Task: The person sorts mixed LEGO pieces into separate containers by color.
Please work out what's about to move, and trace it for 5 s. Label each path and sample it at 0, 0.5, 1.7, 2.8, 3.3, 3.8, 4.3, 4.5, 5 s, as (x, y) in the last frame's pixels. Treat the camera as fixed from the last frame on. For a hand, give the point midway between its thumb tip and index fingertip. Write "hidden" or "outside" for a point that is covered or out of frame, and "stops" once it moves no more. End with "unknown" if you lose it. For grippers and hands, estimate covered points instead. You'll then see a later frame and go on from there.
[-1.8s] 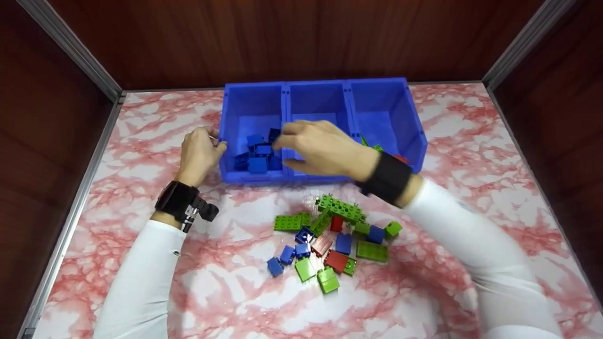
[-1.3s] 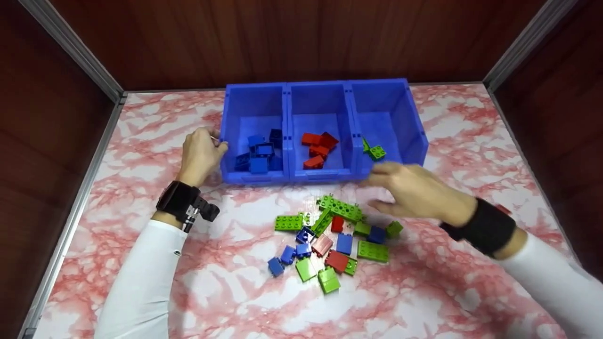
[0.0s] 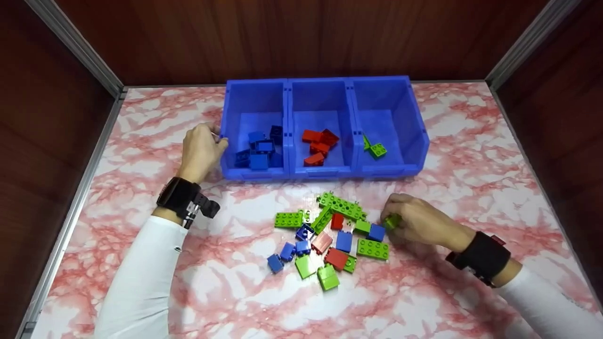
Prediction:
small green brick: (392, 221) (400, 168) hidden (369, 158) stops
long green brick: (341, 206) (341, 206) (341, 206) (341, 206) (341, 206) (337, 203) (335, 203) (333, 203) (344, 185)
right hand: (391, 224) (399, 171) (375, 148) (386, 144) (364, 180) (348, 202) (347, 207) (348, 209) (353, 189)

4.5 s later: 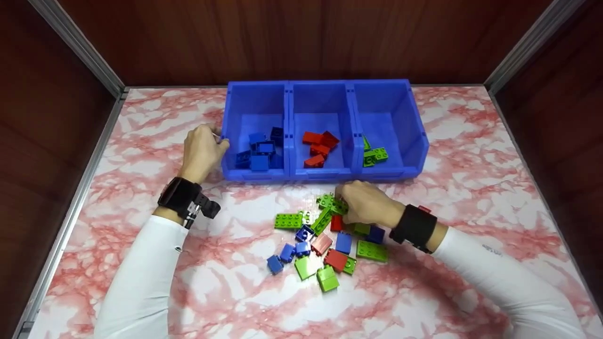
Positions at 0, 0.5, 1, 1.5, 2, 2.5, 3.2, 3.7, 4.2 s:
long green brick: (334, 204) (344, 186) (380, 128) (373, 128) (372, 133) (381, 137) stops
small green brick: (361, 229) (361, 229) (361, 229) (361, 229) (361, 229) (361, 229) (361, 229) (359, 224) (365, 206)
right hand: (348, 211) (354, 191) (390, 138) (386, 138) (386, 139) (387, 134) (362, 215) (361, 227) (365, 207)

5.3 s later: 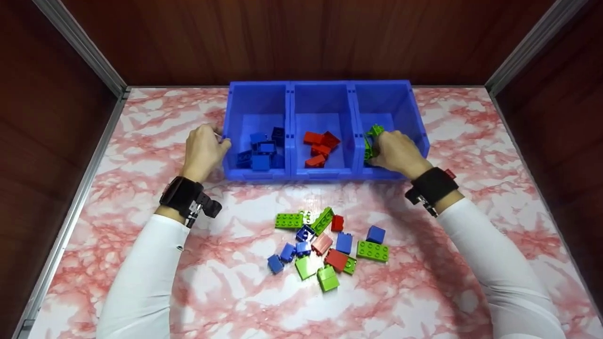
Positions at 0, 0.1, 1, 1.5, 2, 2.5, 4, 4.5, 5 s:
flat green plate: (322, 221) (322, 221) (322, 221) (321, 221) (318, 223) (341, 206) (372, 157) stops
right hand: (380, 158) (380, 158) (355, 185) (325, 219) (321, 222) (342, 208) (374, 158) (384, 182) (368, 243)

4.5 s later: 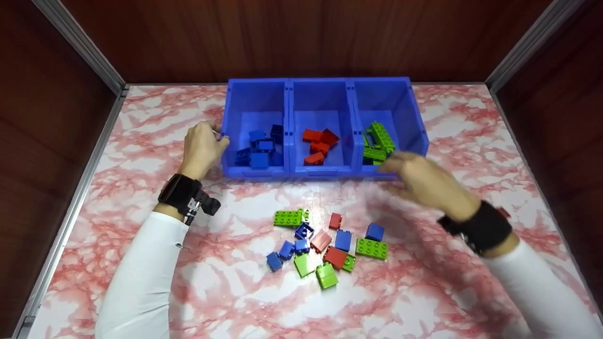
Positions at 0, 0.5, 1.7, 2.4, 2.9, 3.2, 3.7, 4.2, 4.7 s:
green 2x4 brick: (372, 249) (368, 247) (361, 257) (381, 178) (377, 135) (372, 134) (372, 137) (376, 142) (376, 142)
right hand: (383, 180) (367, 240) (370, 255) (380, 181) (379, 136) (376, 135) (373, 133) (389, 127) (380, 193)

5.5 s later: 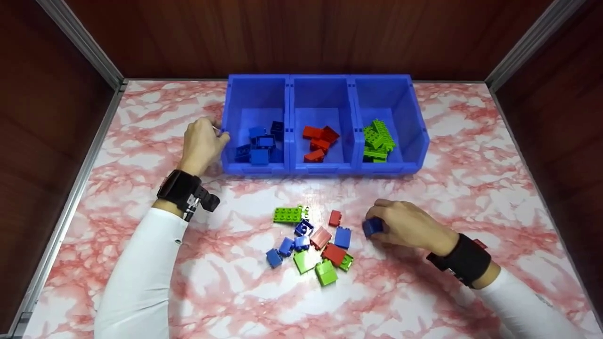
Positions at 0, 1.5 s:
small blue brick: (373, 227) (270, 146)
right hand: (374, 228) (278, 141)

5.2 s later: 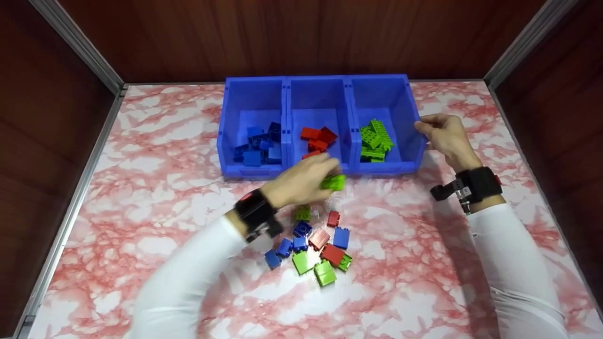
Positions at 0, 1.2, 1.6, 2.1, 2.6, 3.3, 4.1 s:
green 2x4 brick: (333, 183) (398, 149) stops
small green brick: (302, 214) (302, 214) (302, 214) (305, 217) (307, 214) (340, 179) hidden
left hand: (340, 184) (396, 160) (348, 183) (310, 219) (306, 216) (346, 182) (394, 151)

